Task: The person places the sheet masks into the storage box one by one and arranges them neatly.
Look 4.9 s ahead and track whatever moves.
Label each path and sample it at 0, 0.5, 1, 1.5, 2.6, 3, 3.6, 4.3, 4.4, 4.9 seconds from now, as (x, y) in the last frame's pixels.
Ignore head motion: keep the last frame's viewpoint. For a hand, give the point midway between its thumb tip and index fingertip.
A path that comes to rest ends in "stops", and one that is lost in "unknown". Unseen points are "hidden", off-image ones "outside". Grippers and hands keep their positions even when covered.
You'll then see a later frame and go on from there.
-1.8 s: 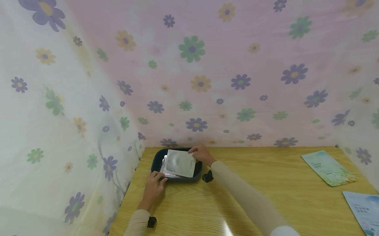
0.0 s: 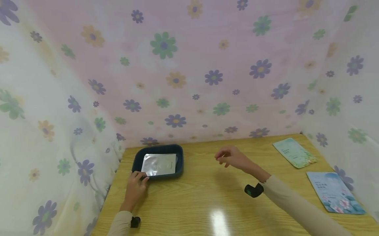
blue floral sheet mask packet: (335, 192) (335, 192) (335, 192) (335, 192) (335, 192) (331, 190) (328, 189) (320, 188) (319, 187) (307, 183)
right hand: (219, 159) (252, 162) (283, 164) (310, 170) (349, 194) unknown

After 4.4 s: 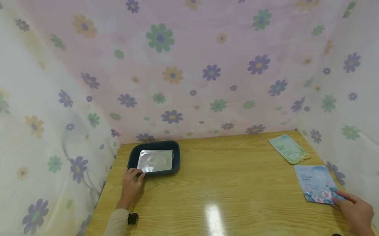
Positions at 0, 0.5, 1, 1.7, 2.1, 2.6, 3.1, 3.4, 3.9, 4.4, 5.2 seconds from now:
blue floral sheet mask packet: (317, 184) (307, 181) (293, 176) (252, 167) (230, 163) (213, 161) (196, 158) (188, 156) (178, 157) (172, 155) (161, 155)
right hand: (338, 198) (337, 192) (317, 183) (275, 168) (253, 162) (235, 158) (217, 153) (208, 151) (198, 151) (190, 148) (177, 147)

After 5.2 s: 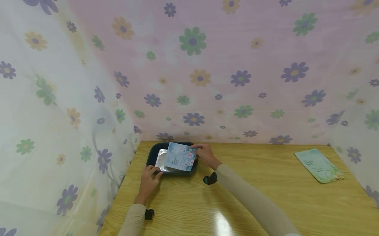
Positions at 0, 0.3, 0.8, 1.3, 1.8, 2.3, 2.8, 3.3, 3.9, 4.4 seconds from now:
blue floral sheet mask packet: (181, 157) (176, 156) (172, 160) stops
right hand: (196, 150) (191, 148) (185, 150) (186, 153) (189, 151) (207, 149) (233, 153) (256, 157) (283, 157) (303, 158)

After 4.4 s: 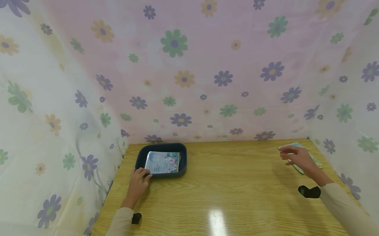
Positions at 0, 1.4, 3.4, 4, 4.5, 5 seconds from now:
green sheet mask packet: (300, 156) (300, 156) (291, 160) (290, 159) (290, 158) (278, 155)
right hand: (285, 152) (325, 159) (311, 168) unknown

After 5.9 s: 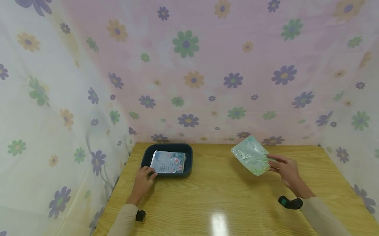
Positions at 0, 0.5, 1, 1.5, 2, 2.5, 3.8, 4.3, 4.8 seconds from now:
green sheet mask packet: (252, 155) (239, 158) (223, 157) (210, 156) (199, 154) (190, 154) (168, 159) (167, 161) (167, 162)
right hand: (272, 158) (258, 159) (241, 156) (228, 153) (217, 150) (206, 148) (181, 150) (182, 154) (184, 155)

